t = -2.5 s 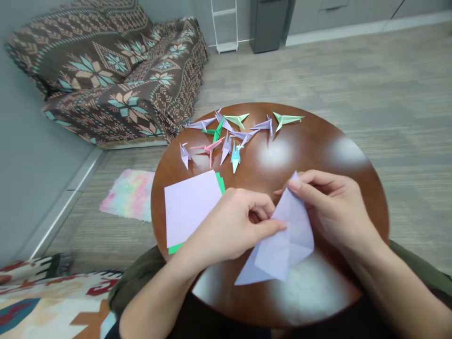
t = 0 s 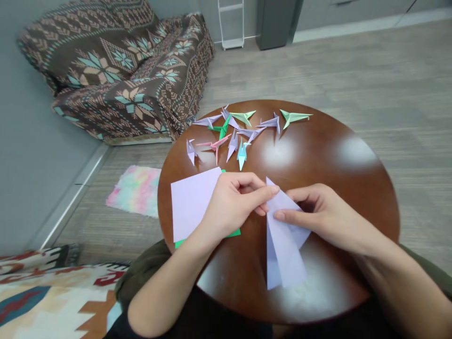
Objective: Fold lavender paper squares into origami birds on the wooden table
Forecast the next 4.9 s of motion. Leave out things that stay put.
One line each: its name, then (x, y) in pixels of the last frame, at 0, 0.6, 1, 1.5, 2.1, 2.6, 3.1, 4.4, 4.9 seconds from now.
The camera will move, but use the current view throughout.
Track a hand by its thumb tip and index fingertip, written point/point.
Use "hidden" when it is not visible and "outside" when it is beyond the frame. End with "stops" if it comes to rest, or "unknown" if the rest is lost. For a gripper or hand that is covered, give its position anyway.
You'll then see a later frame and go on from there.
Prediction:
partly folded lavender paper: (284, 235) (284, 242) (284, 244) (286, 251) (282, 240) (285, 224) (283, 214) (277, 226) (277, 236)
left hand: (284, 190)/(269, 201) (290, 192)/(270, 200) (289, 193)/(270, 198) (271, 175)/(256, 192) (287, 198)/(272, 209) (301, 211)/(285, 204) (292, 208)/(281, 203) (289, 211)/(286, 212) (288, 217)/(281, 221)
right hand: (272, 219)/(276, 226) (271, 229)/(275, 233) (270, 229)/(277, 236) (267, 233)/(278, 242) (269, 213)/(272, 224) (280, 198)/(288, 207) (285, 199)/(286, 196) (279, 206)/(281, 204) (314, 166)/(318, 174)

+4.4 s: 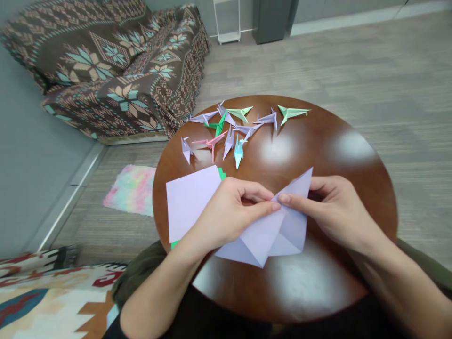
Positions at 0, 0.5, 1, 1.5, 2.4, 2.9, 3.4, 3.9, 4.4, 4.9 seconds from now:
partly folded lavender paper: (274, 226) (274, 236) (278, 231) (278, 241) (276, 243) (280, 246) (290, 247) (281, 230) (273, 230) (273, 233)
left hand: (286, 210)/(283, 211) (285, 216)/(278, 220) (289, 207)/(277, 209) (283, 197)/(270, 198) (282, 197)/(264, 197) (286, 198)/(268, 199) (288, 195)/(267, 200) (292, 207)/(266, 215) (286, 202)/(269, 212) (283, 205)/(267, 214)
right hand: (276, 205)/(278, 203) (312, 163)/(316, 172) (274, 205)/(277, 211) (269, 219)/(278, 225) (265, 221)/(274, 226) (268, 220)/(278, 229) (273, 215)/(286, 222) (276, 215)/(283, 217) (279, 218)/(278, 222) (275, 220)/(269, 222)

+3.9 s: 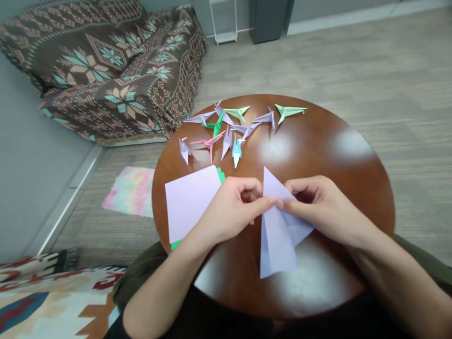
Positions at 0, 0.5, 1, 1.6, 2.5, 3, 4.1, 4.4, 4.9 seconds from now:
partly folded lavender paper: (279, 228) (271, 227) (271, 231) (276, 229) (277, 213) (274, 233) (273, 238) (273, 237) (273, 242)
left hand: (289, 204)/(264, 213) (283, 200)/(267, 210) (281, 202)/(265, 212) (281, 199)/(268, 211) (280, 203)/(273, 201) (284, 202)/(267, 204) (272, 189)/(261, 188) (279, 199)/(265, 196) (273, 192)/(258, 193)
right hand: (274, 213)/(281, 215) (277, 216)/(276, 220) (272, 217)/(267, 220) (271, 218)/(267, 214) (275, 201)/(274, 198) (267, 223)/(269, 225) (266, 223)/(276, 234) (265, 222)/(278, 231) (265, 224)/(264, 233)

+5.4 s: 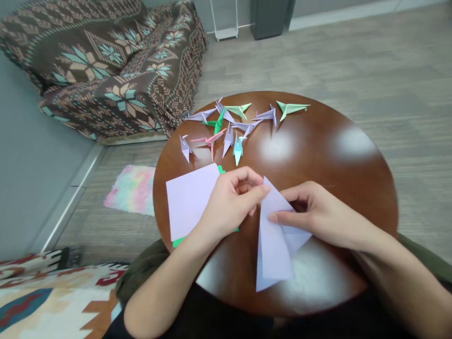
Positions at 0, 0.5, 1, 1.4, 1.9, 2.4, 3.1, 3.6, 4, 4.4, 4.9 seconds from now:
partly folded lavender paper: (277, 235) (287, 241) (276, 220) (277, 216) (283, 218) (278, 228) (277, 227) (283, 190) (285, 189) (277, 176) (274, 173)
left hand: (279, 190)/(262, 192) (287, 194)/(269, 195) (274, 180)/(260, 186) (276, 190)/(265, 201) (278, 193)/(269, 209) (276, 201)/(263, 208) (274, 199)/(259, 206) (271, 182)/(257, 170) (279, 194)/(267, 172) (268, 188)/(266, 180) (258, 171)/(278, 177)
right hand: (268, 220)/(276, 228) (272, 209)/(279, 212) (276, 210)/(280, 215) (276, 204)/(281, 212) (275, 201)/(275, 209) (277, 214)/(266, 217) (279, 215)/(268, 218) (285, 181)/(291, 185) (286, 173)/(293, 174) (284, 171)/(291, 174) (287, 189)/(274, 192)

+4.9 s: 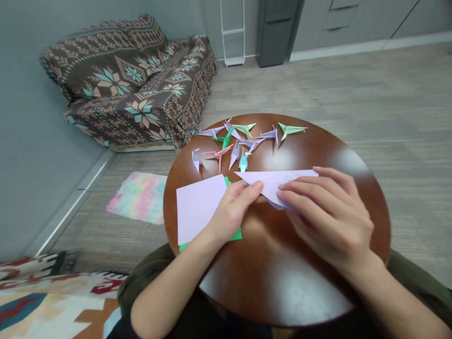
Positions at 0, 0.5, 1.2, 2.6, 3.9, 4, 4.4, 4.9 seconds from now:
partly folded lavender paper: (275, 185) (279, 186) (276, 193) (272, 204) (275, 204) (274, 203) (278, 204) (279, 206)
left hand: (263, 182)/(279, 188) (263, 180)/(277, 175) (260, 177)/(276, 171) (264, 180)/(252, 181) (255, 175)/(248, 175) (247, 169)/(241, 171) (274, 191)/(268, 197) (271, 192)/(267, 200)
right hand: (287, 199)/(276, 201) (281, 217)/(259, 215) (270, 215)/(249, 206) (281, 198)/(288, 200) (280, 199)/(282, 210) (283, 199)/(285, 210) (285, 201)/(288, 213) (286, 201)/(289, 214)

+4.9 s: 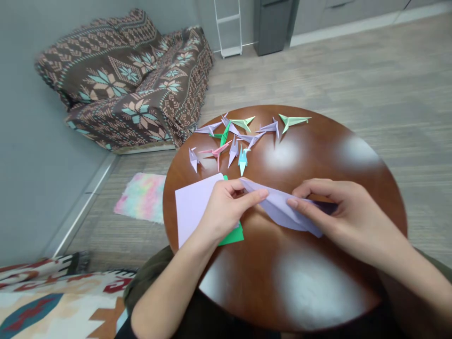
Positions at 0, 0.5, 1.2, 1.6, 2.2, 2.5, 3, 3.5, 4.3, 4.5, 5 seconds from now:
partly folded lavender paper: (281, 207) (282, 210) (278, 216) (284, 215) (286, 212) (284, 211) (285, 211) (285, 211) (284, 211) (285, 213) (286, 216)
left hand: (272, 192)/(268, 201) (271, 191)/(266, 195) (284, 207)/(277, 208) (272, 196)/(273, 198) (266, 188)/(267, 187) (266, 187)/(265, 192) (267, 188)/(262, 194) (259, 182)/(258, 187) (264, 182)/(257, 186) (263, 182)/(258, 184) (276, 196)/(270, 192)
right hand: (289, 202)/(293, 215) (288, 201)/(295, 219) (279, 208)/(284, 223) (284, 204)/(290, 220) (285, 204)/(291, 217) (285, 202)/(291, 216) (286, 202)/(289, 215) (283, 205)/(290, 216) (283, 205)/(291, 219) stops

